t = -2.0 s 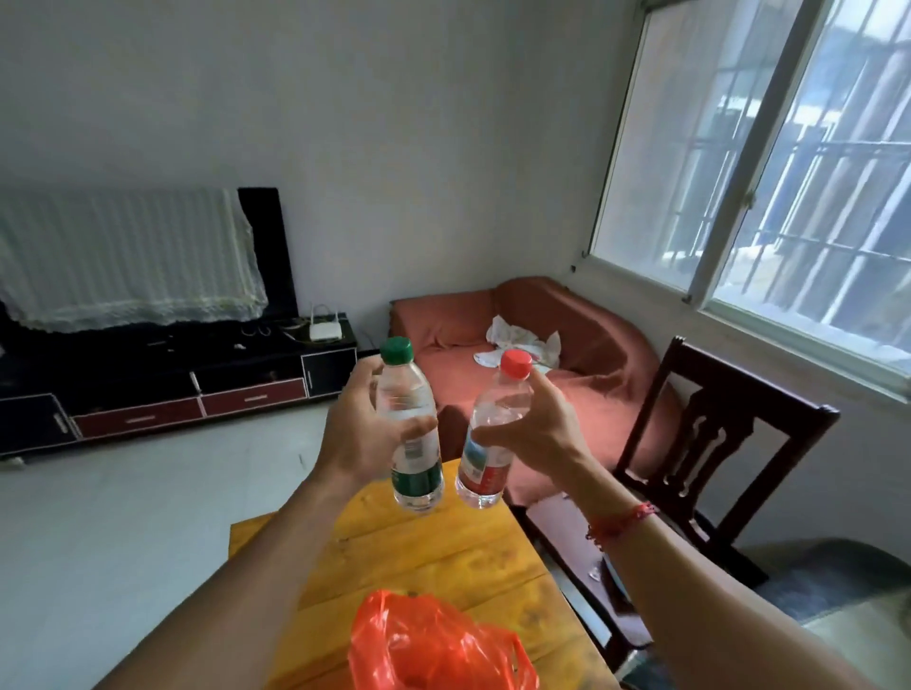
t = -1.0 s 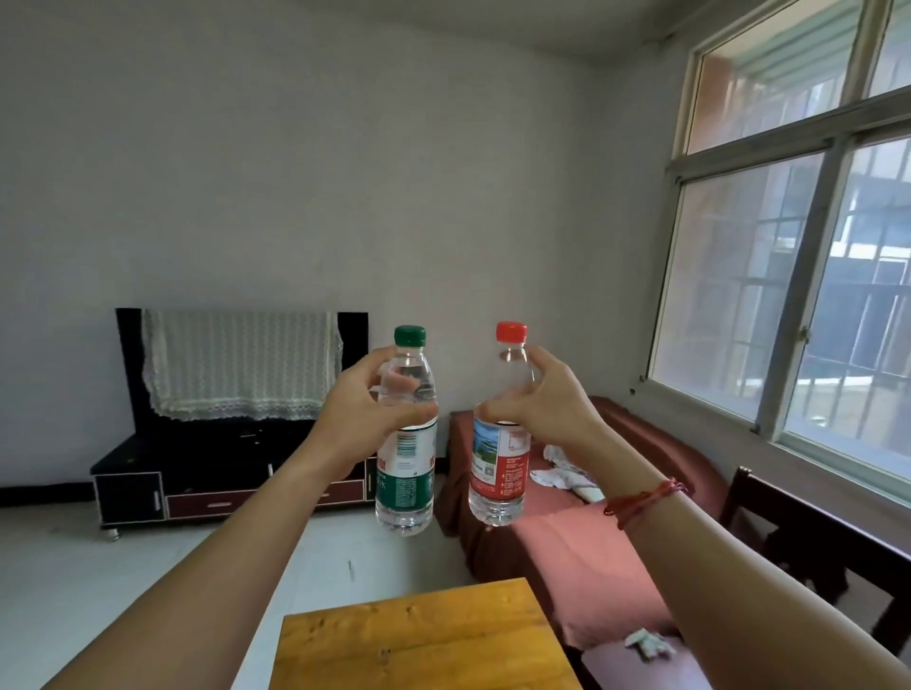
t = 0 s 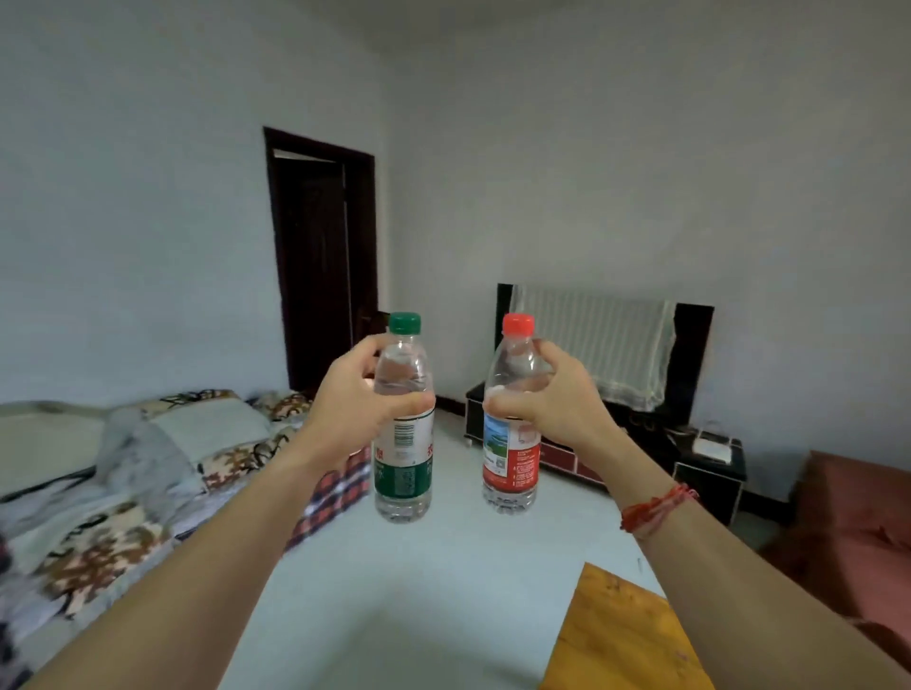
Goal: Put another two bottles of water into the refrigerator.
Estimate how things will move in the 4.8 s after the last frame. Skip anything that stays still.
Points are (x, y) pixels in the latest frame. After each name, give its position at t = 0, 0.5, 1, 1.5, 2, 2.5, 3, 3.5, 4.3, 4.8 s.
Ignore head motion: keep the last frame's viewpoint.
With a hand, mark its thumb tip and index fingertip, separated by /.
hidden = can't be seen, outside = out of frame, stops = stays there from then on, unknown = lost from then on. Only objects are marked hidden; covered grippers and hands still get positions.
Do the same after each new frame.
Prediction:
green-capped water bottle: (404, 420) (142, 476) outside hidden hidden hidden hidden hidden hidden hidden
red-capped water bottle with red landscape label: (514, 415) (289, 432) outside hidden hidden hidden hidden hidden hidden hidden
left hand: (433, 401)/(415, 344) (178, 440)/(114, 368) outside unknown
right hand: (488, 410)/(504, 361) (259, 436)/(266, 374) outside unknown

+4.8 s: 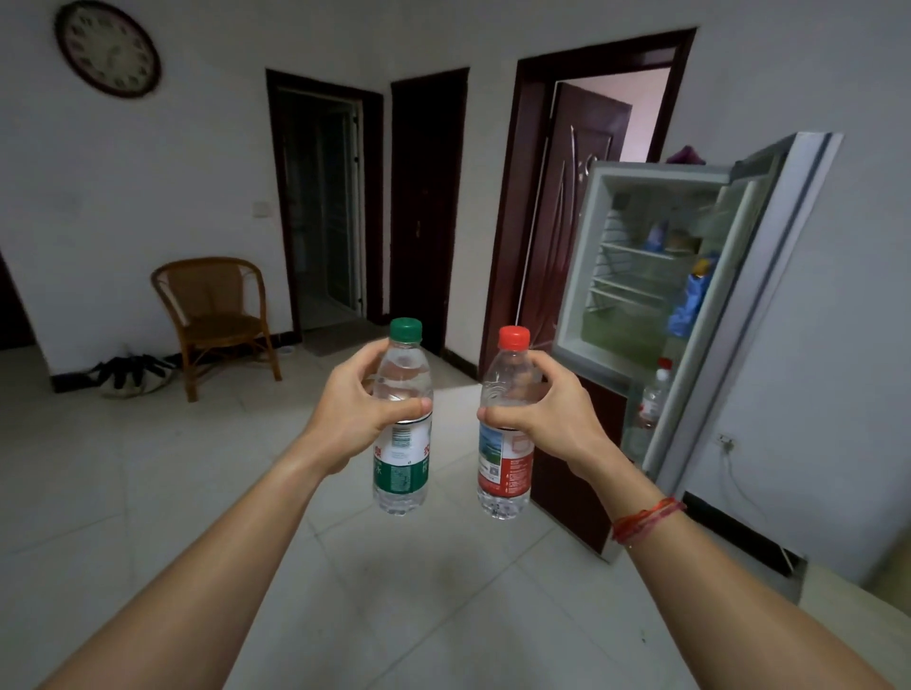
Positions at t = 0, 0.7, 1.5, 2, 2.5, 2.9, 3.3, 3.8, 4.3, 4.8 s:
green-capped water bottle: (403, 418) (427, 308) (451, 263) (494, 259) (558, 261) (593, 274) (608, 286) (615, 293) (630, 302) (653, 334)
red-capped water bottle with red landscape label: (507, 424) (484, 315) (491, 275) (529, 271) (586, 274) (608, 283) (610, 296) (612, 308) (631, 313) (650, 344)
left hand: (430, 404)/(412, 341) (440, 299)/(432, 270) (461, 258)/(459, 242) (502, 260)/(504, 245) (567, 263)/(573, 251) (599, 276)/(607, 269) (611, 288)/(627, 279) (617, 297)/(634, 284) (635, 304)/(652, 291) (651, 336)/(674, 326)
right hand: (481, 415)/(500, 365) (470, 307)/(483, 282) (481, 270)/(492, 254) (522, 268)/(537, 255) (581, 271)/(602, 264) (606, 280)/(634, 277) (613, 296)/(641, 291) (617, 306)/(643, 306) (634, 312)/(662, 309) (650, 341)/(683, 344)

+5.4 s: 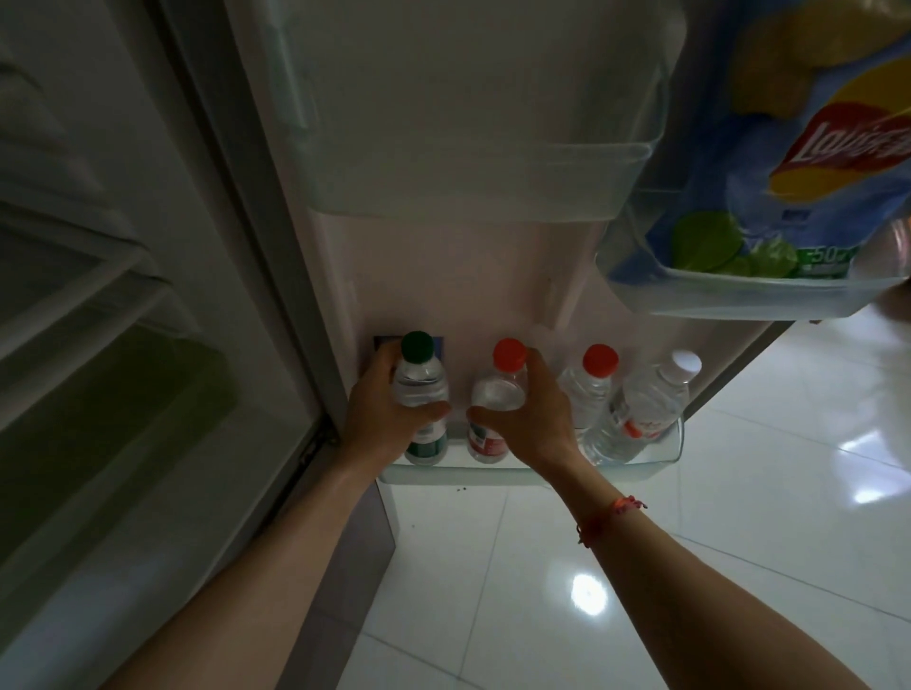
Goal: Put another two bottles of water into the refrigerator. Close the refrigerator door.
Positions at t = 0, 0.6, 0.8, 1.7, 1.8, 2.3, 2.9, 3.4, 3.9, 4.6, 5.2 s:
left hand: (449, 409)/(423, 351) (452, 412)/(428, 353) (450, 414)/(424, 349) (372, 559)/(276, 404) (357, 579)/(258, 411) outside unknown
right hand: (467, 411)/(509, 351) (468, 402)/(517, 350) (476, 394)/(525, 339) (542, 531)/(595, 379) (542, 544)/(594, 382) (289, 629)/(342, 400) outside unknown

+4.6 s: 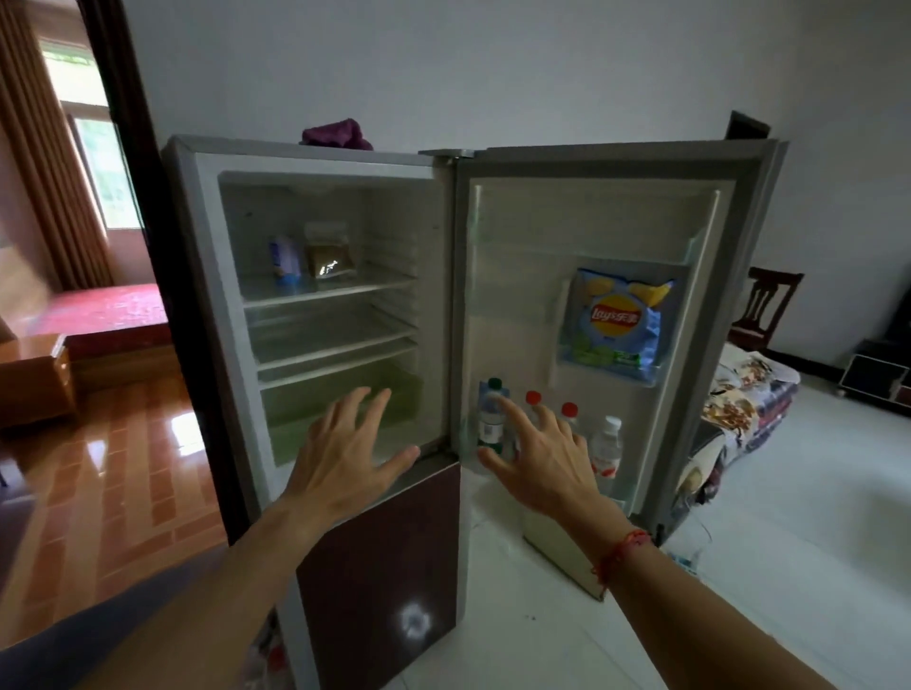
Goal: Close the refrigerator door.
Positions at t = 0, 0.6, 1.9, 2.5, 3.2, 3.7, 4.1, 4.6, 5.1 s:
maroon upper refrigerator door: (591, 327) (591, 327) (583, 304) (577, 315) (546, 336) (456, 348) (400, 341) (372, 310) (376, 303)
left hand: (416, 445)/(384, 388) (635, 442)/(607, 382) (724, 394)/(710, 366) (706, 413)/(709, 372) (603, 477)/(608, 423) (467, 504)/(453, 433) (370, 478)/(325, 411) (296, 440)/(238, 380) (261, 408)/(206, 351)
right hand: (477, 445)/(500, 392) (684, 459)/(727, 414) (659, 422)/(700, 400) (657, 444)/(709, 416) (592, 489)/(625, 434) (472, 481)/(486, 422) (357, 412)/(375, 349) (273, 373)/(294, 320) (244, 361)/(259, 312)

